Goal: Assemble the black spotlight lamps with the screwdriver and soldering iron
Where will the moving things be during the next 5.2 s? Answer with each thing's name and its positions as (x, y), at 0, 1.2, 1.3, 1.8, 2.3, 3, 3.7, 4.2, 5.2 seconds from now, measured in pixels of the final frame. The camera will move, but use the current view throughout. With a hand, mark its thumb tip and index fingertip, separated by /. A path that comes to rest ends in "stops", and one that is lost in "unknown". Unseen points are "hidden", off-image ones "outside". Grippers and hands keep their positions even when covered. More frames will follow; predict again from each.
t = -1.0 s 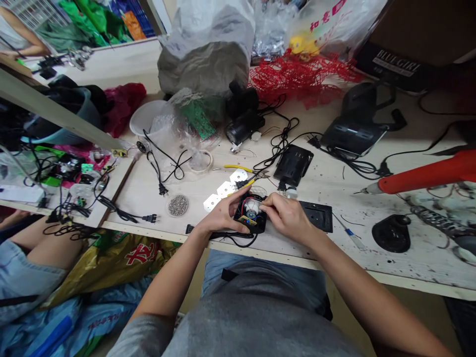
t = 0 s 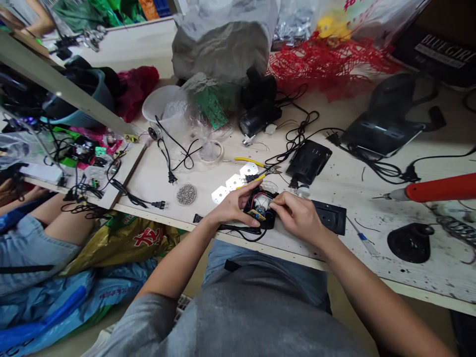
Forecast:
black spotlight lamp body with wiring: (260, 208) (263, 202) (262, 203) (264, 203) (259, 205) (256, 202) (262, 199) stops
left hand: (257, 228)/(264, 179) (267, 216)/(263, 186) (266, 218)/(263, 188) (257, 220)/(249, 195) (262, 222)/(252, 205) (259, 220)/(252, 204) (261, 222)/(266, 217) stops
right hand: (273, 203)/(275, 209) (277, 196)/(280, 200) (276, 196)/(280, 202) (278, 206)/(276, 216) (266, 204)/(253, 206) (265, 215)/(255, 212) (269, 214)/(259, 210) (271, 241)/(257, 237) (284, 200)/(277, 201)

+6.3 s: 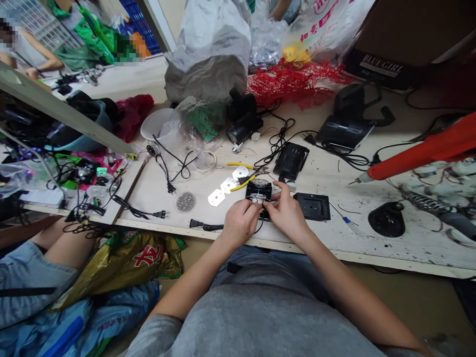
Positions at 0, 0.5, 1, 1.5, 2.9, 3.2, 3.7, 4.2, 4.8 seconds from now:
black spotlight lamp body with wiring: (259, 196) (264, 209) (264, 215) (266, 215) (271, 211) (274, 209) (273, 210) (272, 213) (269, 222)
black and gray soldering iron: (457, 221) (457, 221) (457, 221) (457, 221) outside outside (465, 281) (442, 293) (361, 296)
left hand: (260, 209)/(261, 209) (260, 235)/(264, 230) (263, 236)/(261, 236) (264, 235)/(260, 236) (264, 228)/(268, 230) (268, 227)/(272, 230) (267, 227)/(270, 229) (265, 229)/(266, 231) (258, 237)/(259, 243)
right hand: (266, 200)/(270, 183) (278, 220)/(272, 197) (277, 227)/(274, 209) (279, 229)/(280, 211) outside (451, 257)/(434, 250) (434, 249)/(422, 243) (406, 270)/(408, 252) (329, 272)/(314, 265)

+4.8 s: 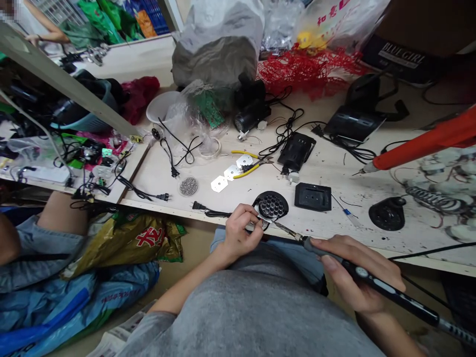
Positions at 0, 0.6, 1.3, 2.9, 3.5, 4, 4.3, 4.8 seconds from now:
black spotlight lamp body with wiring: (270, 207) (275, 209) (279, 209) (276, 197) (271, 191) (269, 193) (269, 193) (256, 197)
black curved lamp housing cover: (297, 151) (297, 151) (297, 151) (297, 151) (297, 151) (296, 150) (296, 152) (263, 191)
black and gray soldering iron: (356, 271) (345, 266) (340, 264) outside (463, 218) stops
left hand: (259, 220)/(259, 226) (262, 220)/(263, 225) (265, 220)/(265, 225) (270, 210)/(271, 215) (270, 191)/(268, 196) (254, 217)/(257, 172) (257, 216)/(270, 165) (261, 212)/(265, 160)
right hand: (325, 252)/(312, 244) (309, 246)/(301, 239) (305, 245)/(297, 236) outside (343, 218)/(340, 216) (287, 167)/(300, 135) (287, 164)/(299, 138) (261, 209)/(260, 178)

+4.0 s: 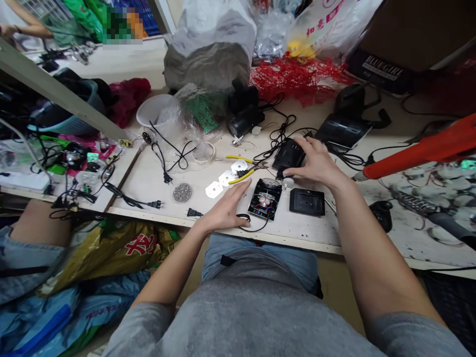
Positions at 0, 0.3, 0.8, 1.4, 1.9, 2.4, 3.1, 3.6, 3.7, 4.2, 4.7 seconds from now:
black spotlight lamp body with wiring: (265, 199) (265, 199) (252, 203) (257, 208) (257, 209) (259, 207) (266, 209) (238, 188) (236, 188) (239, 190) (250, 203)
black curved lamp housing cover: (289, 156) (289, 158) (257, 199) (260, 202) (262, 202) (264, 201) (270, 200) (242, 183) (239, 183) (243, 187) (253, 202)
left hand: (250, 224)/(252, 178) (253, 222)/(265, 171) (257, 219)/(260, 167) (248, 225)/(254, 177) (255, 226)/(259, 176) (258, 226)/(260, 176) (280, 206)/(262, 170) (237, 185)/(231, 177) (236, 184)/(228, 177) (230, 175)/(229, 173) (254, 184)/(247, 178)
right hand: (281, 172)/(294, 141) (281, 169)/(293, 143) (257, 217)/(256, 186) (258, 217)/(258, 188) (261, 216)/(261, 188) (261, 216)/(263, 187) (259, 218)/(265, 187) (232, 206)/(249, 182) (231, 202)/(246, 180) (240, 203)/(249, 183) (251, 224)/(252, 186)

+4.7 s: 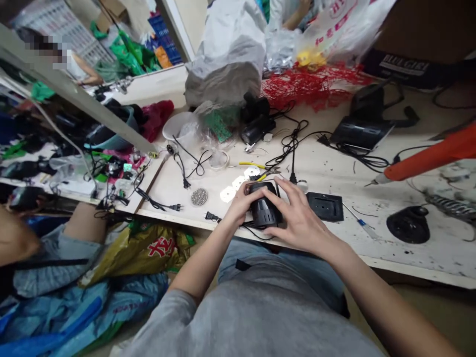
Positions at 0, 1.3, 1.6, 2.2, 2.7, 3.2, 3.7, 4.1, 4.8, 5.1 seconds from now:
black spotlight lamp body with wiring: (263, 206) (264, 206) (265, 206) (266, 207) (266, 204) (267, 199) (266, 199) (267, 205) (258, 195) (255, 195)
black curved lamp housing cover: (265, 205) (265, 201) (267, 201) (268, 202) (267, 199) (270, 195) (268, 195) (269, 201) (260, 190) (257, 190)
left hand: (266, 188)/(260, 182) (254, 184)/(269, 187) (256, 184)/(273, 188) (257, 187)/(272, 192) (255, 184)/(269, 189) (255, 180)/(268, 184) (255, 181)/(268, 184) (260, 178)/(273, 182) (268, 192)/(249, 176) (264, 187)/(248, 178)
right hand: (264, 227)/(264, 189) (262, 227)/(261, 184) (262, 227)/(263, 183) (263, 226)/(263, 186) (267, 225)/(262, 186) (267, 219)/(263, 184) (265, 219)/(262, 184) (264, 226)/(263, 189) (274, 210)/(282, 204) (278, 211)/(273, 211)

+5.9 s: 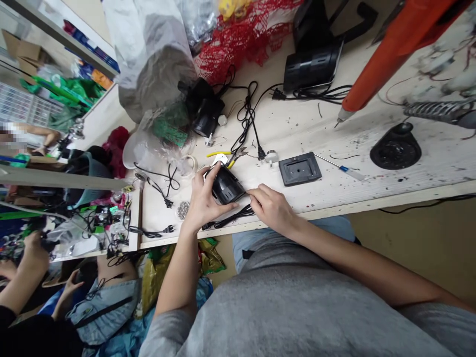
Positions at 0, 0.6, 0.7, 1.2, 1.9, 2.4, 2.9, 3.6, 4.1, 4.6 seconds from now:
black curved lamp housing cover: (225, 183) (225, 186) (223, 186) (186, 184) (191, 193) (191, 193) (191, 193) (193, 193) (195, 193) (194, 165)
left hand: (239, 205)/(219, 162) (235, 200)/(216, 167) (233, 199)/(215, 167) (200, 192)/(179, 171) (244, 205)/(218, 168) (243, 206)/(218, 172) (240, 209)/(219, 169) (191, 213)/(182, 209) (204, 213)/(198, 211) (240, 213)/(207, 180)
right hand: (253, 195)/(245, 195) (252, 193)/(247, 197) (253, 193)/(248, 198) (253, 194)/(252, 201) (251, 195)/(251, 200) (245, 198)/(246, 203) (242, 200)/(246, 204) (211, 207)/(182, 190) (213, 202)/(185, 193) (205, 186)/(184, 156)

